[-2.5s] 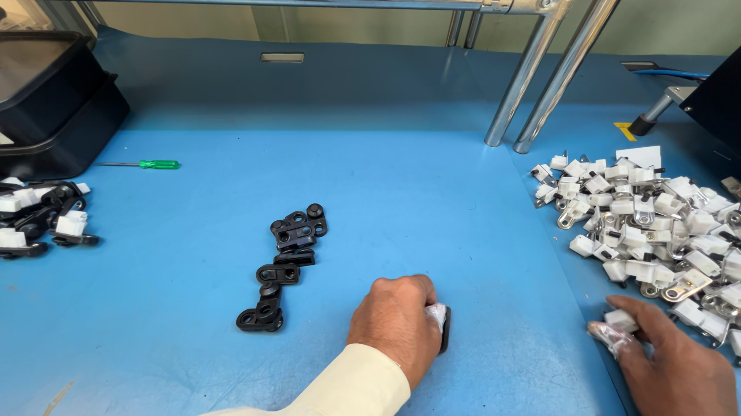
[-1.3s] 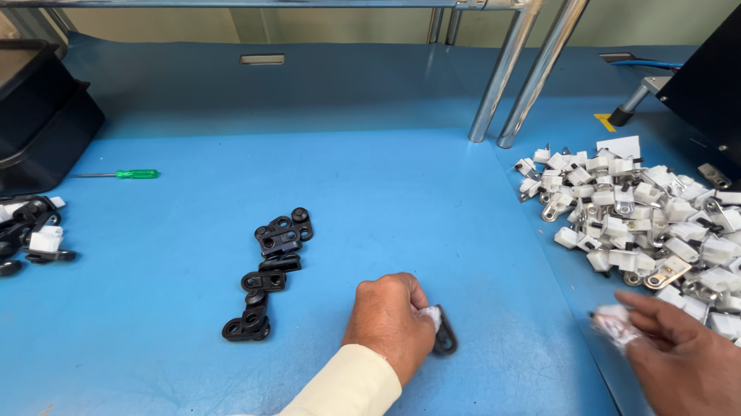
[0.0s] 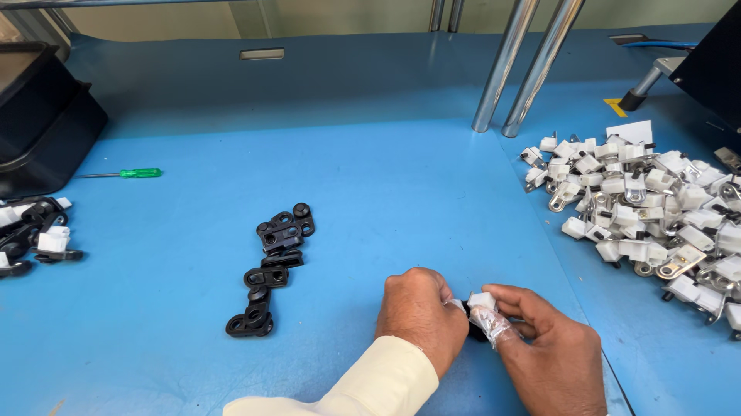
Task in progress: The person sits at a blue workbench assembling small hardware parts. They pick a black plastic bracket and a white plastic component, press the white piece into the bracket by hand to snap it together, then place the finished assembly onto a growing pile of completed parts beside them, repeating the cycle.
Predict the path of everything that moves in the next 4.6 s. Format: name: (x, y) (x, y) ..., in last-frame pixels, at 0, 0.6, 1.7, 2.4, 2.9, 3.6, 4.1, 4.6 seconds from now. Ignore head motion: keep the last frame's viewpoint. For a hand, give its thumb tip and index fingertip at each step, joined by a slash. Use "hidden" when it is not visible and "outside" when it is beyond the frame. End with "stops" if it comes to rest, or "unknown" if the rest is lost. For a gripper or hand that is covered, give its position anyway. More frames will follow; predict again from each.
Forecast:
black plastic bracket: (472, 326) (467, 330) hidden (455, 298) (450, 301) (442, 297) stops
white plastic component with metal tab: (480, 304) (470, 307) (473, 299) (470, 299) (463, 300) (452, 294) (447, 299) (447, 299)
left hand: (447, 308)/(447, 312) (449, 305)/(449, 304) (456, 320)/(448, 316) (462, 322)/(450, 310) (464, 317)/(444, 309) (451, 321)/(447, 281) (440, 327)/(437, 284) (443, 322)/(437, 283)
right hand: (485, 314)/(492, 285) (480, 323)/(477, 287) (475, 305)/(471, 286) (481, 287)/(467, 294) (474, 289)/(465, 288) (467, 288)/(456, 304) (471, 288)/(452, 304) (466, 285)/(448, 304)

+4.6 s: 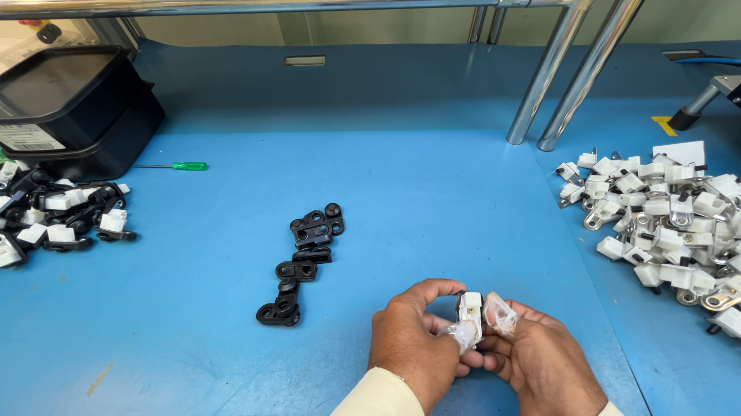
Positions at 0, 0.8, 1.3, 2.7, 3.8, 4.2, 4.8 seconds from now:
black plastic bracket: (461, 312) (458, 307) (458, 309) (457, 306) (457, 304) (466, 302) (477, 316)
left hand: (465, 333)/(461, 293) (465, 326)/(464, 290) (464, 334)/(463, 296) (459, 330)/(458, 292) (466, 312)/(451, 288) (455, 322)/(445, 288) (463, 309)/(467, 301)
right hand: (491, 298)/(470, 316) (494, 316)/(476, 313) (491, 312)/(479, 319) (490, 313)/(473, 323) (499, 315)/(478, 321) (497, 318)/(482, 323) (495, 306)/(486, 313)

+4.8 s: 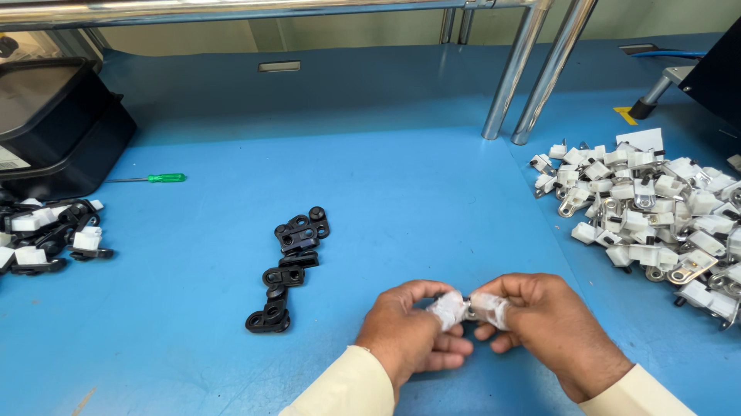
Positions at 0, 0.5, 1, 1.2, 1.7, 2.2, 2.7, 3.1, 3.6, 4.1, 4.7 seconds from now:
black plastic bracket: (464, 307) (478, 291) (472, 316) (474, 317) (472, 309) (463, 311) (462, 318) (484, 324) (485, 327) (488, 328) (456, 312)
white plastic component with metal tab: (455, 305) (469, 298) (469, 307) (470, 306) (469, 304) (473, 317) (474, 322) (485, 325) (482, 317) (483, 310) (476, 308)
left hand: (450, 302)/(454, 294) (455, 311)/(465, 302) (455, 307)/(481, 321) (460, 314)/(485, 323) (460, 304)/(460, 320) (465, 324)/(456, 320) (458, 332)/(457, 326) (463, 329)/(462, 330) (465, 325)/(463, 324) (471, 311)/(466, 316) (469, 315)/(465, 313)
right hand: (481, 297)/(473, 304) (497, 310)/(486, 308) (498, 306)/(485, 311) (492, 311)/(486, 309) (511, 307)/(490, 306) (500, 313)/(487, 311) (493, 308)/(482, 317) (494, 301)/(490, 319) (502, 320)/(483, 315) (503, 305)/(487, 307) (510, 305)/(490, 305)

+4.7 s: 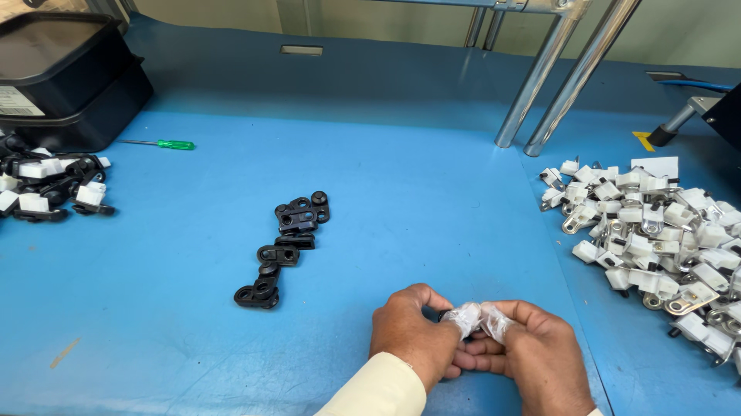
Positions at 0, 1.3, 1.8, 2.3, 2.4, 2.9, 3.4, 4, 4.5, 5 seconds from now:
black plastic bracket: (446, 315) (420, 296) (59, 201) (61, 209) (47, 218) stops
white plastic component with metal tab: (467, 314) (432, 295) (45, 202) (73, 203) (51, 203) stops
black plastic bracket: (321, 207) (321, 207) (321, 207) (321, 207) (321, 207) (325, 217) (457, 280) (447, 305) stops
white plastic component with metal tab: hidden hidden hidden hidden hidden hidden (644, 287) (601, 294) (516, 295) (503, 301)
left hand: (458, 319)/(454, 318) (429, 315)/(427, 285) (78, 216)/(75, 180) (89, 207)/(78, 180) (147, 202)/(133, 176) (348, 202)/(326, 193) (430, 271)/(453, 255) (433, 301)/(436, 277) (422, 292)/(427, 287) (437, 295)/(429, 292)
right hand: (501, 316)/(481, 314) (462, 296)/(449, 282) (445, 314)/(441, 298) (466, 317)/(459, 299) (471, 317)/(463, 298) (459, 320)/(453, 301) (658, 308)/(661, 262) (618, 316)/(614, 291) (524, 298)/(515, 266) (506, 309)/(513, 286)

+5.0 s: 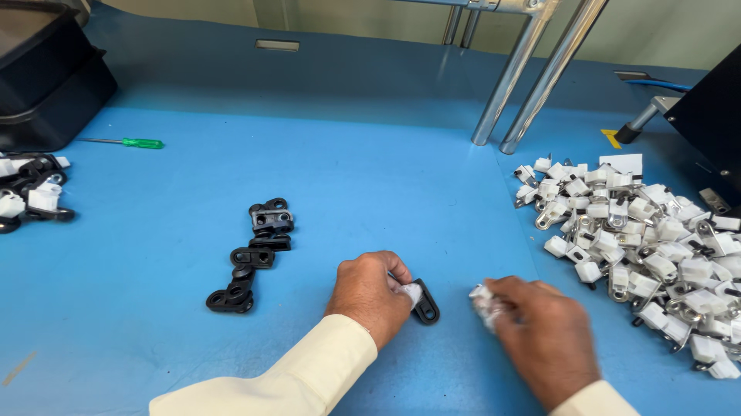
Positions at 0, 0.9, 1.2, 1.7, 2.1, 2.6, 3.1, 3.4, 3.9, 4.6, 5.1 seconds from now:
black plastic bracket: (425, 302) (455, 332) (452, 330) (451, 328) (448, 323) (449, 323) (447, 322) (446, 328) (446, 328) (445, 337) (438, 313)
white plastic component with metal tab: (480, 296) (460, 309) (452, 316) stops
left hand: (417, 292)/(409, 289) (435, 313)/(430, 312) (430, 302)/(433, 311) (424, 314)/(438, 305) (433, 330)/(440, 302) (433, 324)/(427, 327) (430, 317)/(430, 316) (432, 316)/(432, 315) (426, 313)/(428, 317) (423, 320)/(430, 310) (441, 336)/(432, 329)
right hand: (483, 303)/(490, 281) (465, 321)/(470, 298) (462, 332)/(455, 294) (460, 318)/(458, 292) (469, 312)/(457, 295) (460, 313)/(452, 291) (452, 310)/(449, 286) (464, 309)/(450, 292) (460, 312)/(447, 295) (458, 316)/(446, 296) (463, 307)/(450, 301)

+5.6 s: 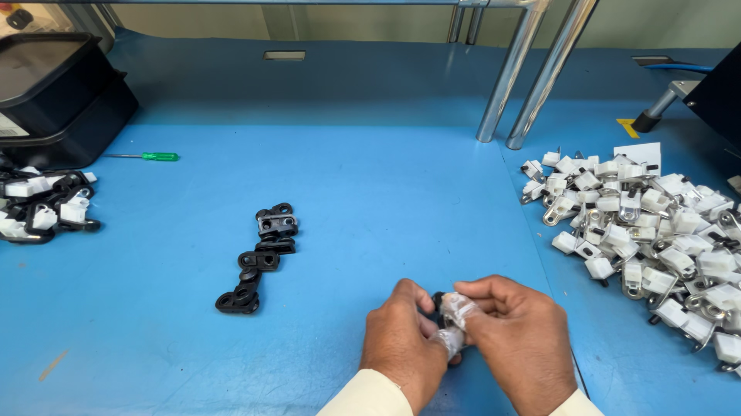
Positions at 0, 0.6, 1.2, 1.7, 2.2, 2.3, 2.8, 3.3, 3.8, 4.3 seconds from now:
white plastic component with metal tab: (452, 310) (440, 305) (448, 312) (438, 300) (450, 305) (446, 302) (444, 298) (443, 296) (455, 311) (459, 312)
left hand: (445, 340)/(430, 310) (421, 337)/(427, 296) (439, 337)/(441, 297) (431, 322)/(430, 280) (441, 326)/(446, 285) (441, 322)/(442, 284) (443, 317)/(439, 284) (445, 316)/(438, 284) (437, 328)/(442, 299) (447, 319)/(457, 297)
right hand: (455, 302)/(453, 292) (478, 289)/(461, 313) (473, 315)/(456, 321) (472, 300)/(455, 322) (479, 311)/(460, 316) (485, 302)/(462, 318) (477, 306)/(461, 314) (484, 308)/(465, 312) (490, 314)/(475, 313) (491, 311)/(477, 314)

